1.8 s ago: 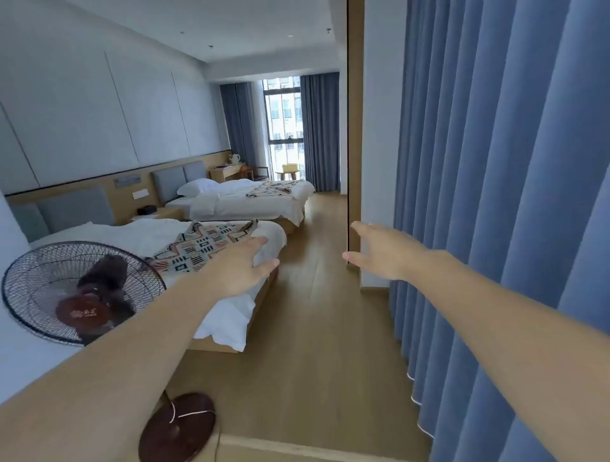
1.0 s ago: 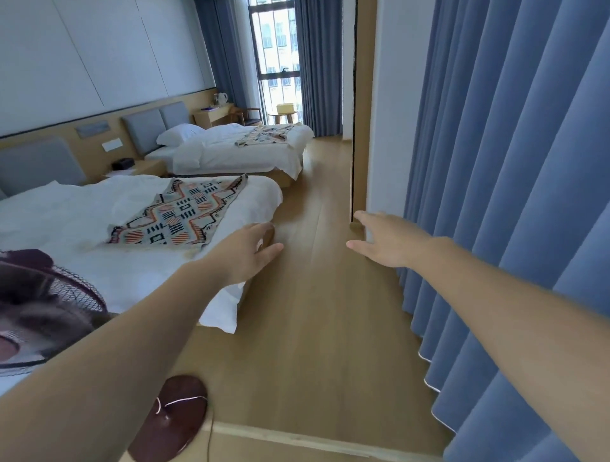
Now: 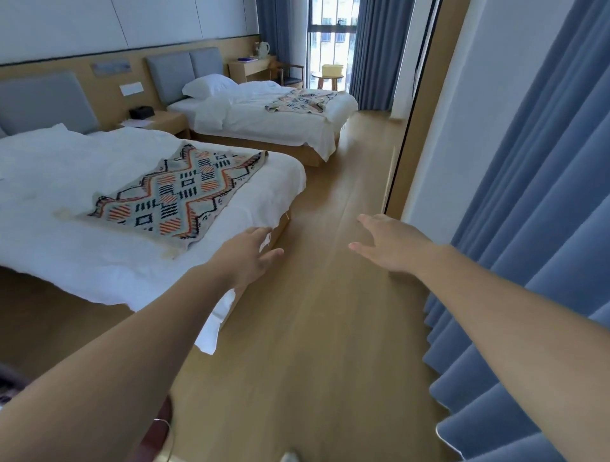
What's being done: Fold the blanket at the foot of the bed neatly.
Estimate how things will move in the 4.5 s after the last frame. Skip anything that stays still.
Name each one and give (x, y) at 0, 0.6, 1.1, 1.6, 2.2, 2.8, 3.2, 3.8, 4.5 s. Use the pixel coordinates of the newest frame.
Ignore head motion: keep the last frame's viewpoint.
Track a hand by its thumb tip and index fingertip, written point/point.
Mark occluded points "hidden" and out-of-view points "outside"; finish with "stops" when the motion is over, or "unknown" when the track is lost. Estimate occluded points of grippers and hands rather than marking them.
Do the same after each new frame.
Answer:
patterned knit blanket with tassels: (179, 193) (179, 193) (179, 193) (179, 193) (179, 193) (179, 193) (179, 193) (179, 193) (195, 190)
left hand: (284, 246)/(270, 222) (286, 192)/(276, 179) (311, 165)/(299, 157) (306, 151)/(294, 145) (290, 131)/(280, 128) (291, 122)/(280, 122) (275, 124)/(264, 124) (256, 138)/(249, 139) (266, 157)/(258, 155)
right hand: (349, 241)/(357, 214) (338, 192)/(345, 179) (353, 159)/(356, 155) (340, 142)/(339, 136) (315, 121)/(312, 116) (305, 111)/(299, 109) (289, 116)/(284, 115) (266, 137)/(266, 139) (272, 150)/(269, 150)

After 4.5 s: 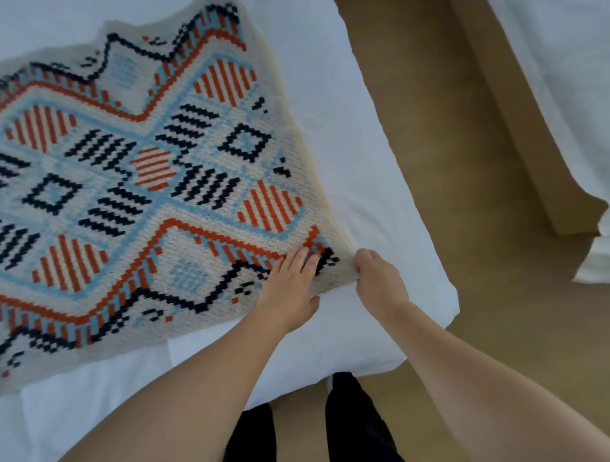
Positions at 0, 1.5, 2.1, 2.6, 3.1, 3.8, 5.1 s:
patterned knit blanket with tassels: (105, 195) (145, 211) (135, 212) (91, 226) (105, 221) (120, 237) (135, 246)
left hand: (320, 291)/(317, 249) (221, 135)/(200, 119) (218, 132)/(200, 121) (179, 104)/(146, 72) (153, 146)/(163, 133) (197, 254)/(208, 233) (174, 359)/(184, 320)
right hand: (374, 277)/(363, 271) (223, 54)/(230, 27) (236, 18)/(238, 9) (252, 81)/(226, 72) (278, 113)/(277, 120) (370, 188)/(363, 194) (324, 293)/(308, 267)

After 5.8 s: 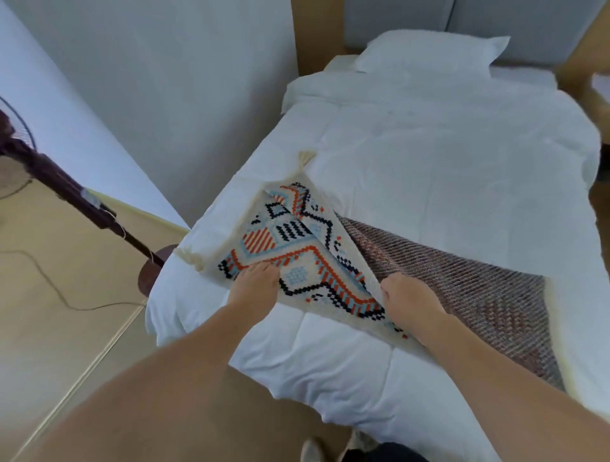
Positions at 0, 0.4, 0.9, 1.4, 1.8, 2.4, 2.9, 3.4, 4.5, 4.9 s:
patterned knit blanket with tassels: (372, 276) (377, 260) (331, 240) (307, 232) (328, 241) (319, 234) (319, 247) (324, 260) (362, 280) (361, 279)
left hand: (272, 276)/(275, 282) (266, 265)/(264, 279) (245, 218)/(249, 219) (260, 195)/(268, 191) (303, 179)/(319, 174) (264, 178)/(267, 182) (213, 237)/(218, 241) (216, 273)/(216, 273) (320, 312)/(329, 310) (293, 305)/(307, 288)
right hand: (389, 291)/(389, 299) (375, 256)/(383, 271) (327, 216)/(334, 211) (324, 207)/(322, 209) (325, 214)/(328, 210) (325, 224)/(315, 221) (302, 267)/(296, 262) (294, 299)/(291, 293) (410, 353)/(406, 349) (422, 351)/(421, 322)

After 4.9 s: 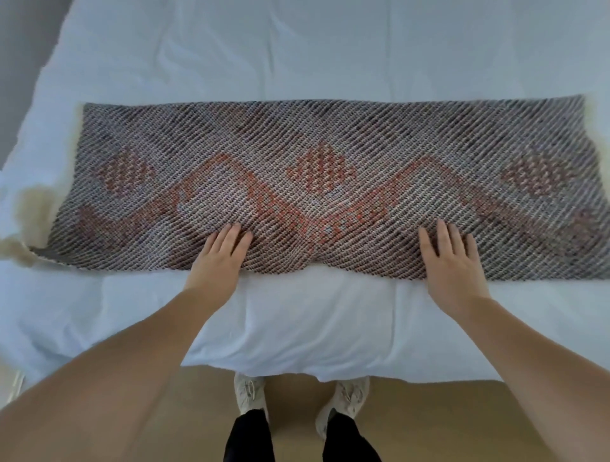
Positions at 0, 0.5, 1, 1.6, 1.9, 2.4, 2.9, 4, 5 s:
patterned knit blanket with tassels: (322, 188) (328, 194) (330, 194) (438, 188) (446, 187) (462, 172) (600, 98) (242, 164) (123, 162)
left hand: (227, 265)/(241, 231) (298, 268)/(299, 230) (452, 236)/(432, 200) outside/(583, 184) outside/(605, 185) outside outside (32, 324)/(69, 263) outside
right hand: (437, 266)/(429, 225) (440, 280)/(443, 242) (506, 223)/(526, 194) (587, 126)/(597, 95) (583, 109)/(575, 103) outside/(602, 68) outside outside outside

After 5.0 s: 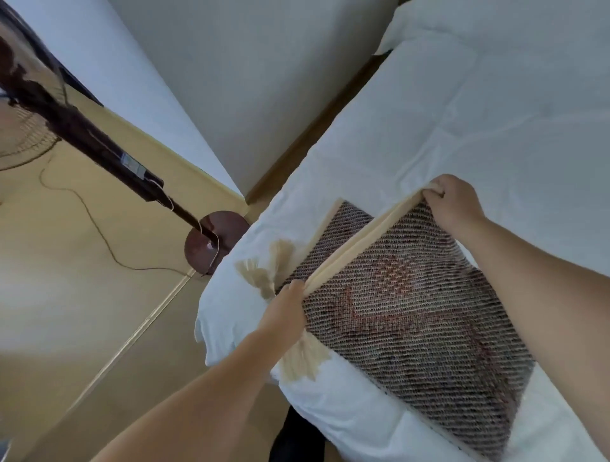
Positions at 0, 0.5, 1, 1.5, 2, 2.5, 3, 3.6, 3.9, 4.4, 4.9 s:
patterned knit blanket with tassels: (405, 319) (363, 297) (356, 296) (390, 304) (391, 299) (395, 304) (395, 304) (410, 314) (379, 298) (342, 282) (336, 276)
left hand: (293, 301)/(305, 294) (272, 290)/(276, 286) (267, 287)/(266, 279) (355, 309)/(343, 282) (454, 393)/(453, 357) (412, 349)/(405, 318) (454, 400)/(451, 364) (468, 410)/(453, 360) (444, 388)/(421, 323) (323, 300)/(313, 282) (291, 274)/(289, 266)
right hand: (426, 188)/(426, 188) (343, 187)/(345, 188) (335, 201)/(343, 189) (389, 254)/(406, 235) (486, 307)/(511, 289) (457, 358)/(484, 347) (496, 371)/(513, 355) (494, 306)/(501, 302) (446, 271)/(455, 267) (372, 220)/(390, 212) (335, 214)/(350, 209)

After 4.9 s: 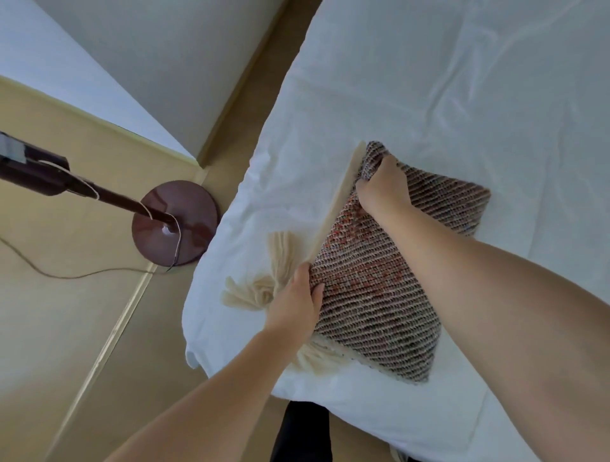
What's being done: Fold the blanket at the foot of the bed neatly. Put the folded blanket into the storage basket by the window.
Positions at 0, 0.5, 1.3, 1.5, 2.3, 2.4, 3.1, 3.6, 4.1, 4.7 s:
patterned knit blanket with tassels: (386, 267) (388, 263) (390, 259) (390, 264) (395, 270) (415, 277) hidden hidden hidden hidden
left hand: (321, 277)/(311, 262) (345, 234)/(334, 201) (358, 243)/(349, 209) (342, 277)/(332, 240) (374, 226)/(362, 220) (396, 227)/(383, 219) unknown
right hand: (364, 174)/(382, 162) (360, 186)/(378, 160) (391, 284)/(422, 265) (371, 336)/(399, 313) (451, 266)/(456, 261) (476, 271)/(482, 265) unknown

